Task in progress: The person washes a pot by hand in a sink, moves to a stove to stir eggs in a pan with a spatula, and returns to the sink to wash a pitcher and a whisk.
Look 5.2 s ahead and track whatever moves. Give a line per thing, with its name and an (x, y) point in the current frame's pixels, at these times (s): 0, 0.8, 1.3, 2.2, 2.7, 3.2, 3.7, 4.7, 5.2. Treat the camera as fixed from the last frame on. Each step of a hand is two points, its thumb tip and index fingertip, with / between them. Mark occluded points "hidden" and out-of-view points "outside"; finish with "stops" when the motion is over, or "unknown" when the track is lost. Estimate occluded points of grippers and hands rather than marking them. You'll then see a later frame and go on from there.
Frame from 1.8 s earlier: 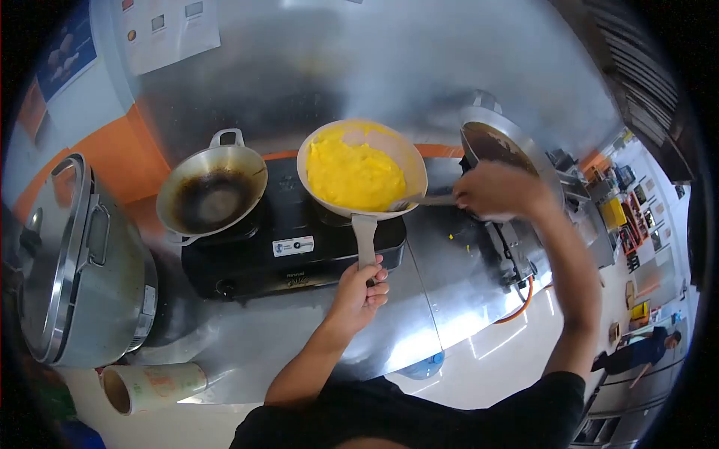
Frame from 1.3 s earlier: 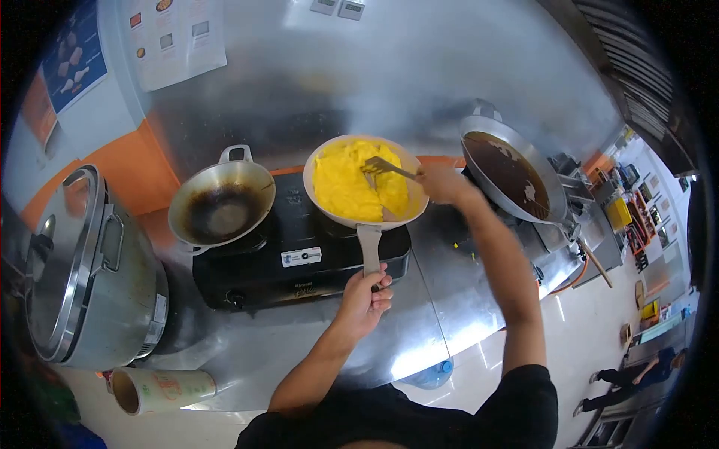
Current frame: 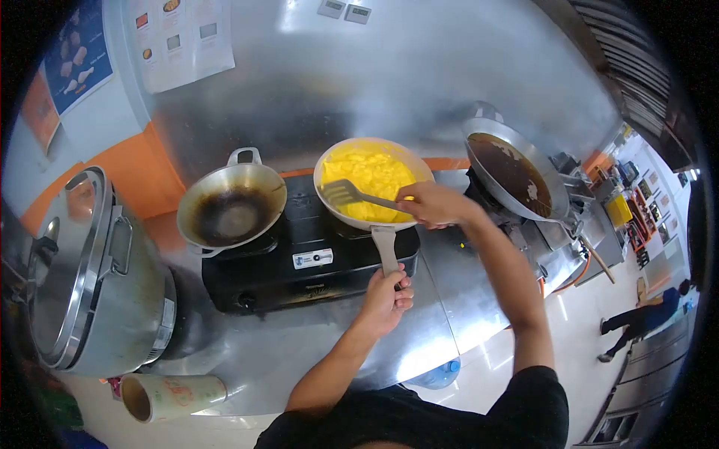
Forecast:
gray slotted spatula: (362, 196) (343, 181) (387, 156) (402, 172) (378, 201) (404, 170) (398, 185) (412, 176) (416, 176)
right hand: (404, 203)/(402, 206) (357, 214)/(360, 221) (406, 159)/(415, 164) (430, 178)/(427, 177) (407, 220)/(404, 217) (447, 165)/(445, 161) (422, 202)/(416, 197) (434, 164)/(439, 169) (418, 213)/(416, 208)

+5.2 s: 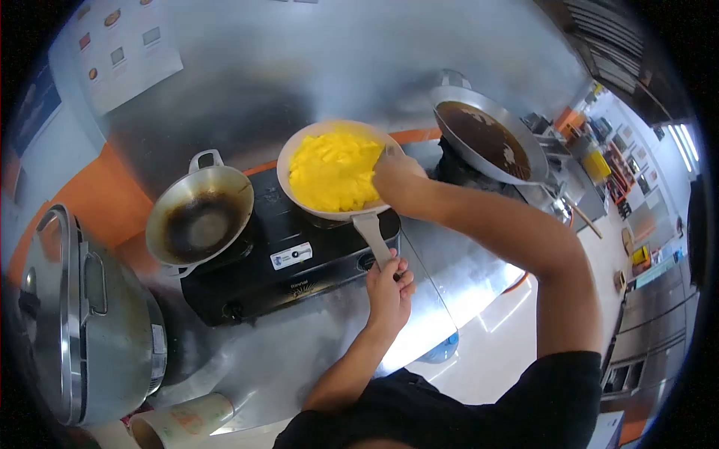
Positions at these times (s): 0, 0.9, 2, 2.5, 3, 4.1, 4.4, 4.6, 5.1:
beige frying pan with scrambled eggs: (342, 169) (357, 169) hidden hidden hidden hidden hidden hidden hidden
gray slotted spatula: (388, 154) (413, 187) hidden hidden hidden hidden hidden hidden hidden
left hand: (398, 257)/(394, 252) (392, 258)/(388, 253) outside outside unknown
right hand: (394, 193)/(391, 188) (447, 176)/(417, 170) (271, 440)/(272, 435) outside unknown

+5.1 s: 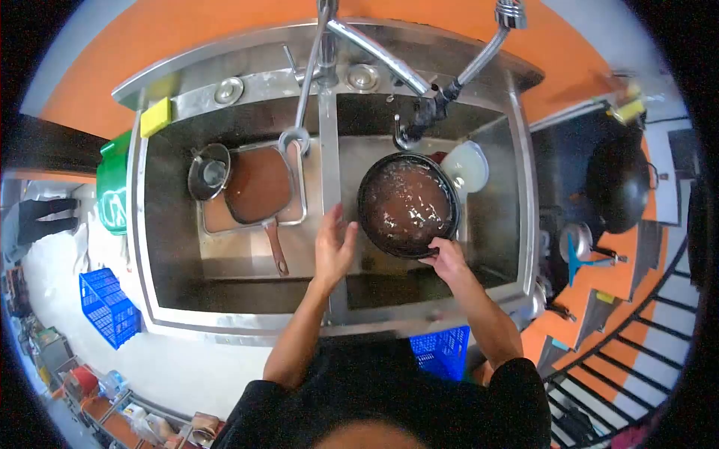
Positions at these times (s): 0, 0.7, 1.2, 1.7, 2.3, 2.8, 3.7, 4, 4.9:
black rice cooker pot with red rice: (408, 205) (340, 292) (337, 291) (341, 279) stops
left hand: (351, 221)/(337, 200) (293, 304)/(281, 266) (287, 298)/(276, 263) (287, 288)/(277, 257) (287, 288)/(275, 257) (292, 295)/(279, 265) stops
right hand: (431, 241)/(427, 233) (370, 327)/(377, 307) (309, 265)/(327, 233) (329, 308)/(329, 281) (317, 276)/(307, 250) (348, 275)/(358, 265) (323, 287)/(325, 251) (328, 296)/(324, 248) (374, 301)/(377, 287)

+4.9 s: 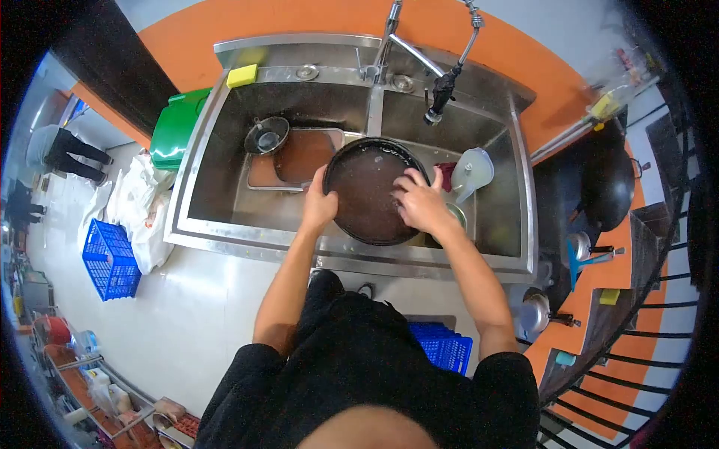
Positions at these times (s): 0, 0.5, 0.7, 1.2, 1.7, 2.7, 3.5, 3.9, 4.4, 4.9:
black rice cooker pot with red rice: (376, 191) (371, 191) (358, 191) (326, 193) (311, 190) (304, 189) (303, 190) (303, 190) (302, 189) (311, 191)
left hand: (332, 191)/(330, 164) (325, 184)/(329, 158) (316, 170)/(321, 159) (288, 163)/(298, 164) (287, 164)/(298, 161) (288, 164)/(295, 164) (294, 172)/(301, 169) (295, 173)/(302, 171) (294, 171)/(301, 169) (286, 162)/(294, 166)
right hand: (401, 205)/(404, 197) (406, 221)/(395, 208) (388, 229)/(382, 209) (354, 224)/(356, 204) (336, 213)/(331, 206) (324, 206)/(329, 198) (322, 202)/(328, 198) (321, 200)/(327, 196) (319, 198)/(329, 192) (316, 195)/(328, 188)

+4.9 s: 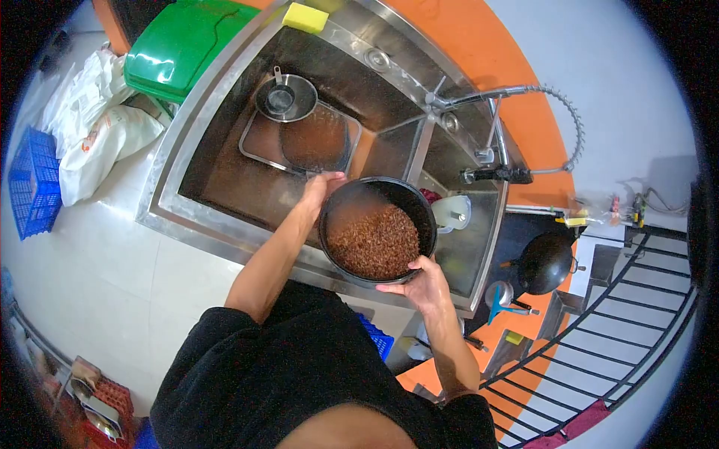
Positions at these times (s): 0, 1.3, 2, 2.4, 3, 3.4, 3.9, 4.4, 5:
left hand: (340, 169)/(344, 175) (340, 172)/(345, 177) (341, 176)/(346, 179) (343, 178)/(348, 180) (346, 178)/(353, 181) stops
right hand: (413, 261)/(403, 240) (411, 255)/(412, 231) (411, 255)/(413, 235) (412, 254)/(414, 235) (413, 251)/(412, 240) (413, 249)/(412, 239) stops

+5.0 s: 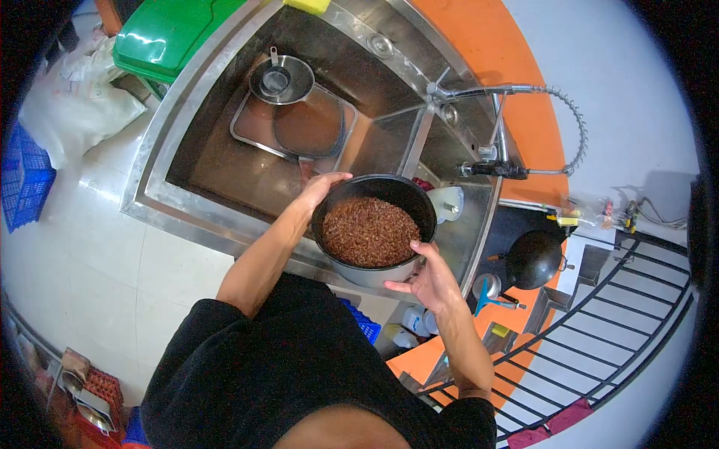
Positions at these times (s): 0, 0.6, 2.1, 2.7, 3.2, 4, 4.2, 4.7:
black rice cooker pot with red rice: (374, 229) (374, 229) (373, 229) (373, 228) (373, 230) (371, 230) (373, 231) (387, 235)
left hand: (345, 172)/(352, 176) (346, 173)/(352, 176) (345, 175)/(351, 180) (344, 175)/(351, 180) (344, 176)/(350, 181) (344, 178)/(349, 183) (346, 179)/(350, 185) (359, 185)/(366, 193)

